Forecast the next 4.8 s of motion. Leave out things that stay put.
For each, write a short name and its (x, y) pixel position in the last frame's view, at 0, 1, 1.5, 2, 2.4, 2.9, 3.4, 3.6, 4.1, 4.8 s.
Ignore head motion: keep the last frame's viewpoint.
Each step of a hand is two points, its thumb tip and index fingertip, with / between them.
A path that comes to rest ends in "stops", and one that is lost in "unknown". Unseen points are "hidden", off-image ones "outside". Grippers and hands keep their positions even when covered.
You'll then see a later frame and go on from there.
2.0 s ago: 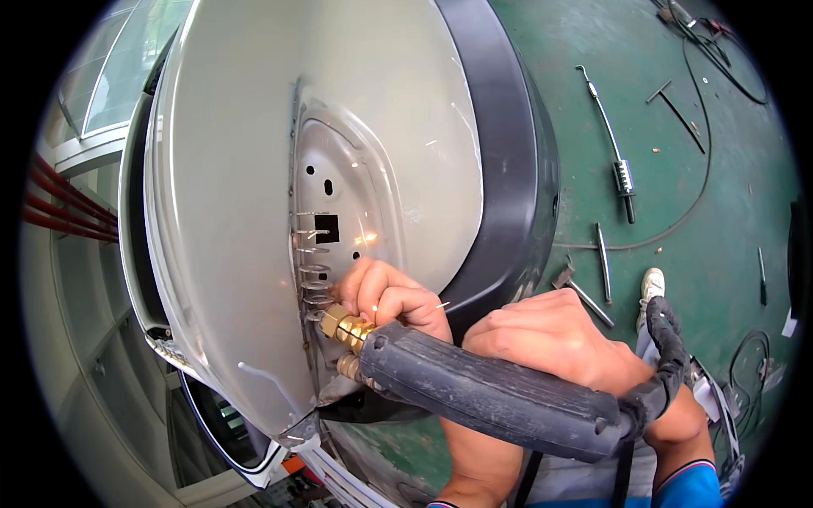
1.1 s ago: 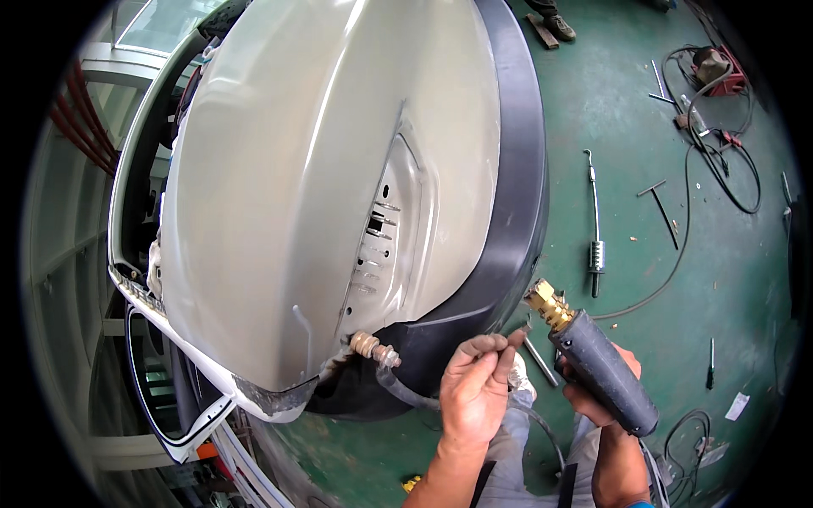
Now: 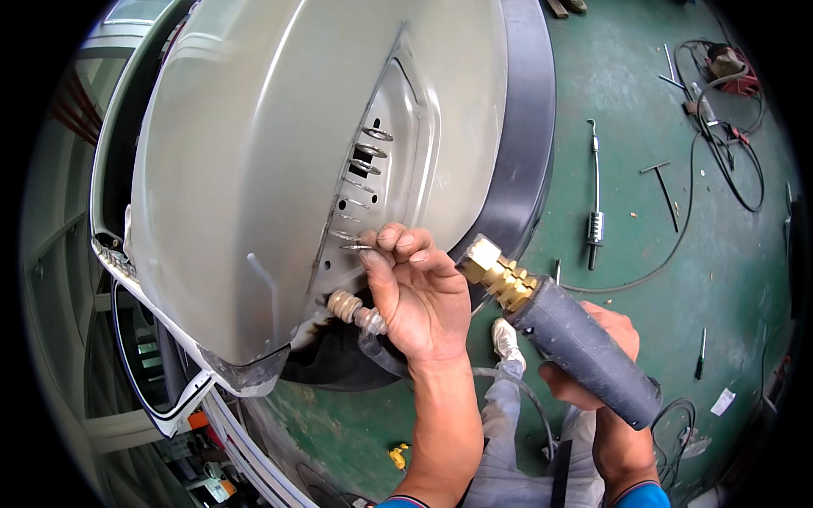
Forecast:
black stud welding gun with brass tip: (578, 343) (489, 346) (483, 348) (481, 345) (474, 349) (465, 360) (463, 361) (474, 377) (464, 374) (455, 367)
small metal pull washer: (357, 246) (343, 254) (335, 255) (336, 253) (332, 254) hidden hidden hidden (328, 252) (320, 250)
left hand: (361, 263)/(361, 242) (343, 255)/(368, 262) (348, 244)/(364, 268) (352, 248)/(359, 261) (350, 257)/(354, 260) (319, 240)/(318, 252) (319, 239)/(315, 252) (344, 250)/(336, 264) (343, 250)/(343, 259) (335, 253)/(335, 258)
right hand: (552, 366)/(560, 338) (488, 362)/(484, 319) (481, 358)/(476, 321) (479, 357)/(475, 322) (478, 365)/(474, 328) (492, 366)/(484, 331) (476, 367)/(468, 327) (490, 373)/(477, 335) (482, 361)/(488, 337) (477, 354)/(484, 330)

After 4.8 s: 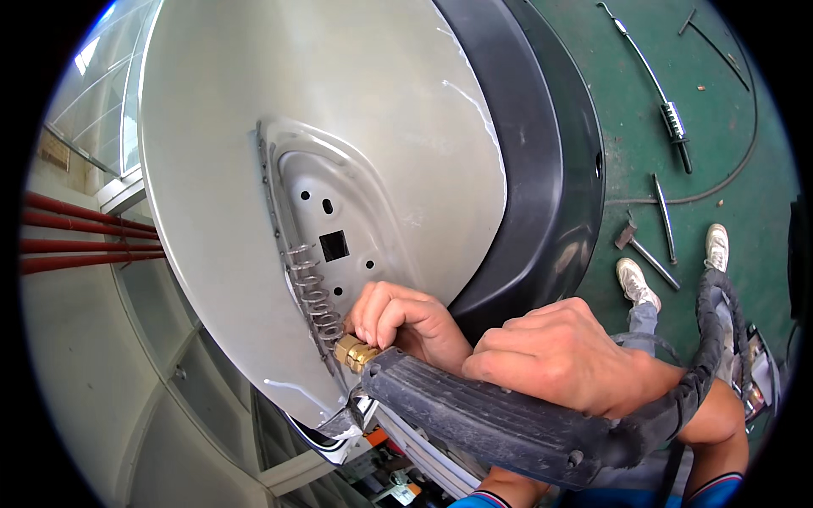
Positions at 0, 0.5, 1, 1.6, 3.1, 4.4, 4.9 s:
black stud welding gun with brass tip: (473, 417) (473, 411) (481, 413) (788, 207) (778, 173) hidden hidden
thick grey ground cable with brass clamp: (420, 406) (420, 406) (420, 406) (420, 406) (610, 346) (538, 352) (615, 313)
left hand: (347, 338)/(352, 339) (349, 337)/(351, 339) (350, 343)/(350, 343) (549, 288)/(571, 269) (680, 342)/(680, 345) (673, 320)/(665, 312) (673, 347)/(675, 344)
right hand: (505, 394)/(504, 372) (503, 390)/(499, 373) (508, 397)/(504, 374) (787, 231)/(777, 218) (735, 282)/(734, 284) unknown

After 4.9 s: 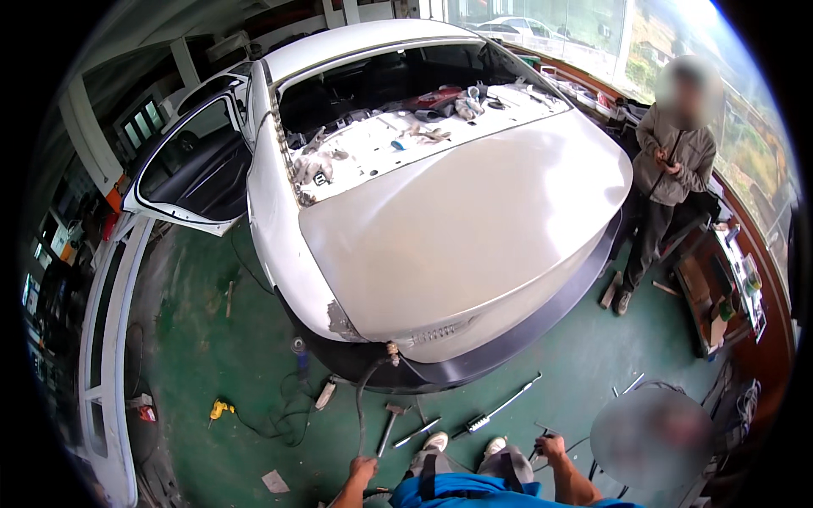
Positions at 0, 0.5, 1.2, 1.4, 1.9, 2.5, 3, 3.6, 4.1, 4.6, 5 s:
L-shaped steel rod: hidden hidden hidden hidden hidden hidden (355, 481) (514, 346) (482, 322) (467, 320) (448, 328)
thick grey ground cable with brass clamp: (361, 419) (358, 436) stops
left hand: (377, 459)/(377, 460) (429, 503)/(431, 505) outside outside outside unknown
right hand: (538, 439)/(538, 440) (539, 412)/(540, 411) (478, 401)/(478, 402) (499, 392)/(486, 390) (447, 412)/(448, 409) (402, 478)/(407, 469) (398, 493)/(394, 481) (542, 338)/(534, 342) (519, 314)/(512, 318) (509, 305)/(501, 310) (490, 311)/(482, 317)

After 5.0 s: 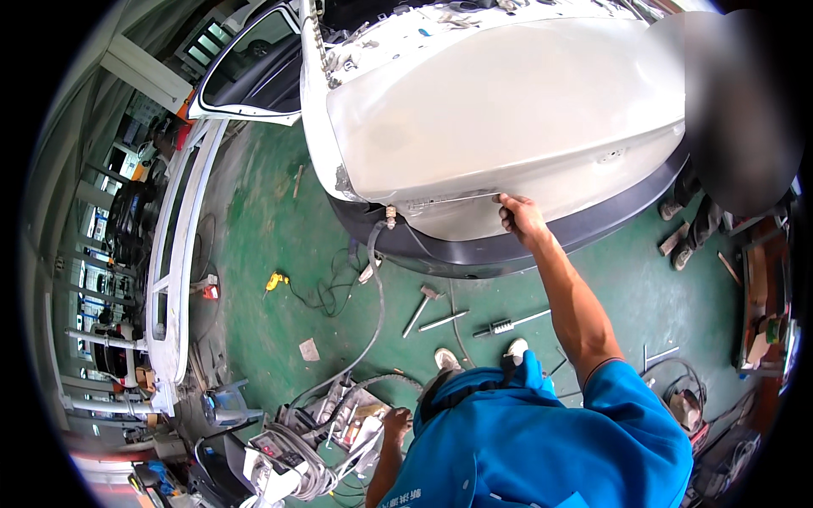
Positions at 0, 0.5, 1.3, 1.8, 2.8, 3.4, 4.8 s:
L-shaped steel rod: (447, 201) (429, 205) hidden hidden (432, 201) stops
slide hammer with hook: (521, 320) (521, 320) (517, 323) (512, 363) (503, 385) (434, 325) (446, 288)
left hand: (403, 412)/(409, 412) (409, 423)/(411, 425) (372, 401)/(370, 402) (402, 368)/(398, 369) (470, 239)/(477, 230) (443, 272)/(448, 276) (441, 221)/(449, 232)
right hand: (501, 196)/(494, 202) (489, 218)/(479, 221) (505, 325)/(512, 334) (510, 347)/(506, 349) (464, 374)/(459, 377) (420, 376)/(424, 379) (437, 338)/(441, 341)

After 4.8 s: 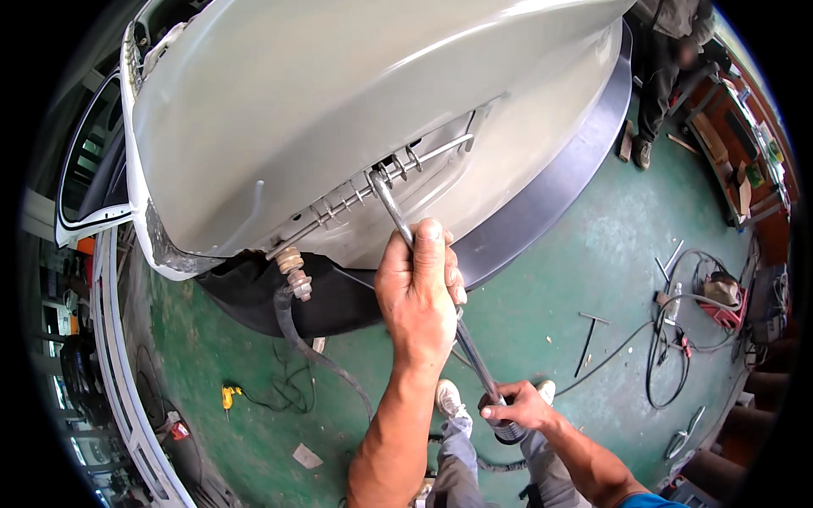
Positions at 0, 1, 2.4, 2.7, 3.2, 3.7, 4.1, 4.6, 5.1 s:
slide hammer with hook: (465, 340) (464, 343) (455, 341) (458, 336) (460, 333) (455, 349) (461, 345) (453, 357) (457, 345)
left hand: (425, 220)/(448, 240) (421, 202)/(446, 219) (414, 192)/(435, 210) (416, 197)/(434, 212) (419, 195)/(439, 213) (421, 198)/(441, 217) (418, 197)/(439, 211) (413, 205)/(431, 219) (416, 202)/(437, 213)
right hand: (483, 414)/(487, 409) (486, 423)/(486, 411) (480, 418)/(478, 408) (484, 414)/(483, 405) (452, 376)/(455, 370) (485, 441)/(485, 431) (475, 415)/(473, 408) (481, 445)/(482, 438) (475, 421)/(474, 414)

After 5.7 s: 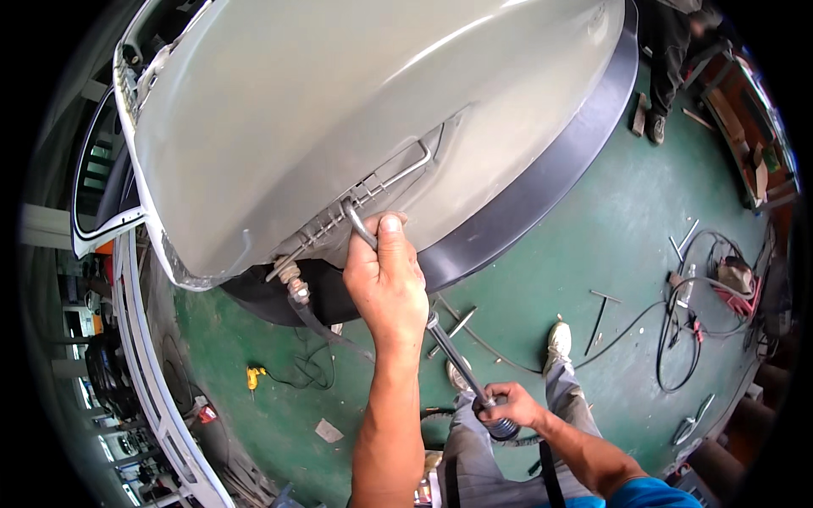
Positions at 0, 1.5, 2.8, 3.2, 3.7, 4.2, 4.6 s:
L-shaped steel rod: (356, 204) (356, 204) (356, 204) (356, 204) (356, 204) (331, 222) (543, 179)
slide hammer with hook: (442, 339) (440, 345) (562, 331) (552, 310) (546, 299) stops
left hand: (387, 216)/(406, 219) (385, 220)/(401, 224) (467, 420)/(463, 412) (462, 417)/(458, 412) (464, 420)/(460, 416) (431, 371)/(432, 361) (466, 399)/(463, 387)
right hand: (481, 415)/(481, 408) (473, 413)/(475, 408) (535, 350)/(535, 353) (543, 329)/(545, 326) (495, 259)/(500, 243) (440, 165)/(443, 143) (599, 202)/(596, 202)

